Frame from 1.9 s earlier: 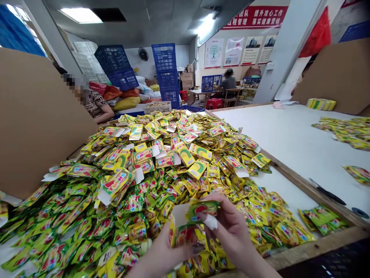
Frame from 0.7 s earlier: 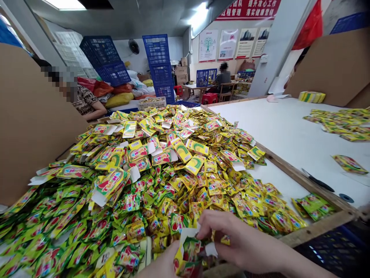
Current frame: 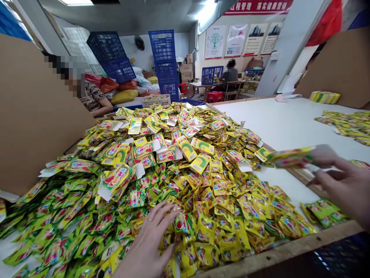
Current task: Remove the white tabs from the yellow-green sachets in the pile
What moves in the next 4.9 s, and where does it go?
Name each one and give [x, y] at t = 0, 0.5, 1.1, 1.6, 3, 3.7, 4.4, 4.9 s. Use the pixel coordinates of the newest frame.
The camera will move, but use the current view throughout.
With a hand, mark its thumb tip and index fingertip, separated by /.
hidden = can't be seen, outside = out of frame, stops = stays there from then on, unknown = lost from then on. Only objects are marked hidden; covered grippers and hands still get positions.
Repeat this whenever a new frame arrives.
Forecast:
small yellow carton: [294, 158] [364, 147] [364, 147] hidden hidden hidden hidden hidden
small yellow carton: [114, 180] [114, 180] [114, 180] [118, 178] hidden [208, 231] [288, 186] [331, 163]
bunch of green and yellow sachets: [182, 223] [177, 216] [187, 223] [206, 212] [203, 217] [212, 227] hidden hidden
left hand: [170, 241]/[180, 213] [169, 225]/[168, 222] [185, 224]/[183, 213] [123, 181]/[113, 167] unknown
right hand: [304, 171]/[299, 164] [191, 220]/[185, 218] [194, 217]/[195, 213] [218, 220]/[207, 220] [211, 224]/[203, 220] [231, 233]/[205, 231] unknown

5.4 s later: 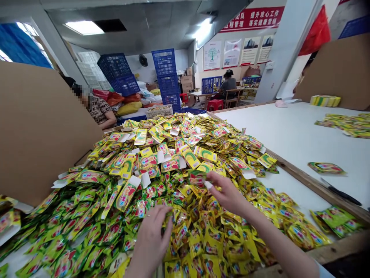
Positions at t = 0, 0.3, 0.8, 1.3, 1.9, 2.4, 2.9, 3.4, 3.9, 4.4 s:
small yellow carton: [127, 194] [127, 194] [127, 194] [128, 191] [186, 235] [205, 252] [216, 261] [317, 156] [342, 149] [342, 149]
bunch of green and yellow sachets: [198, 179] [203, 232] [189, 236] [214, 221] [219, 207] [213, 246] hidden hidden hidden hidden
left hand: [170, 221]/[171, 210] [181, 232]/[179, 229] [182, 232]/[182, 218] [136, 193]/[126, 181] [190, 234]/[186, 223] [220, 270]/[218, 240] [224, 277]/[211, 215] [156, 214]/[161, 201] [164, 209]/[168, 204] [186, 218]/[188, 217]
right hand: [206, 186]/[201, 185] [217, 227]/[213, 227] [203, 238]/[199, 234] [214, 228]/[214, 226] [218, 213]/[217, 205] [229, 254]/[209, 249] unknown

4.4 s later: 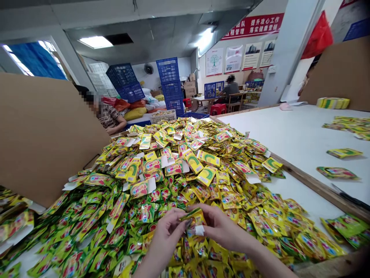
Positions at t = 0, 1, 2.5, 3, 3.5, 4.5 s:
small yellow carton: [142, 188] [156, 191] [215, 243] [321, 149] stops
bunch of green and yellow sachets: [194, 222] [221, 203] hidden hidden hidden hidden
bunch of green and yellow sachets: hidden hidden hidden hidden [202, 200] [213, 215]
left hand: [189, 220]/[192, 220] [162, 201]/[162, 194] [213, 276]/[209, 227] [165, 215]/[167, 207] [176, 192]/[178, 194] [121, 215]/[123, 205]
right hand: [193, 228]/[190, 217] [218, 207]/[217, 203] [246, 232]/[240, 237] [205, 219]/[199, 213] [211, 209]/[213, 213] [216, 223]/[208, 211]

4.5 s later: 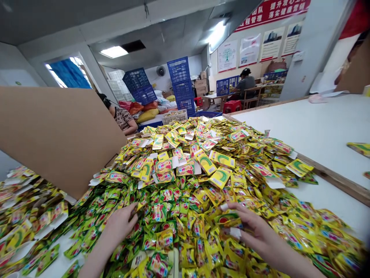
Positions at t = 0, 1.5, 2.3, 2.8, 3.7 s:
small yellow carton: [134, 210] [212, 254] [331, 165] [366, 157] [366, 157]
bunch of green and yellow sachets: [228, 220] [221, 243] hidden hidden hidden
bunch of green and yellow sachets: hidden hidden hidden [195, 213] [230, 219]
right hand: [232, 230]/[223, 215] [244, 254]/[224, 253] [296, 195]/[288, 185] [222, 219]/[211, 221] [236, 223]/[230, 214]

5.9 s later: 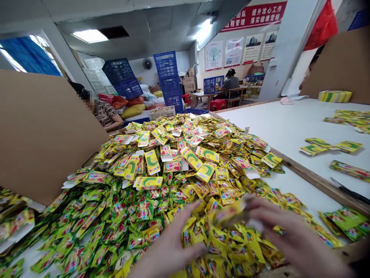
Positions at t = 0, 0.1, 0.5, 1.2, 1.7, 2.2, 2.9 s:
small yellow carton: [230, 212] [265, 178] outside stops
small yellow carton: [149, 182] [149, 182] [149, 182] [149, 182] [149, 182] [159, 193] [178, 213]
bunch of green and yellow sachets: hidden hidden [177, 217] [186, 218] [188, 214] [208, 210] [204, 238]
left hand: [195, 240]/[193, 203] [175, 209]/[176, 195] [155, 215]/[167, 204] [160, 205]/[161, 205] [186, 213]/[182, 213] unknown
right hand: [257, 217]/[249, 221] [284, 191]/[276, 190] [186, 220]/[188, 215] [196, 213]/[197, 212] [191, 217]/[190, 201] [207, 214]/[204, 204] [208, 251]/[198, 243]

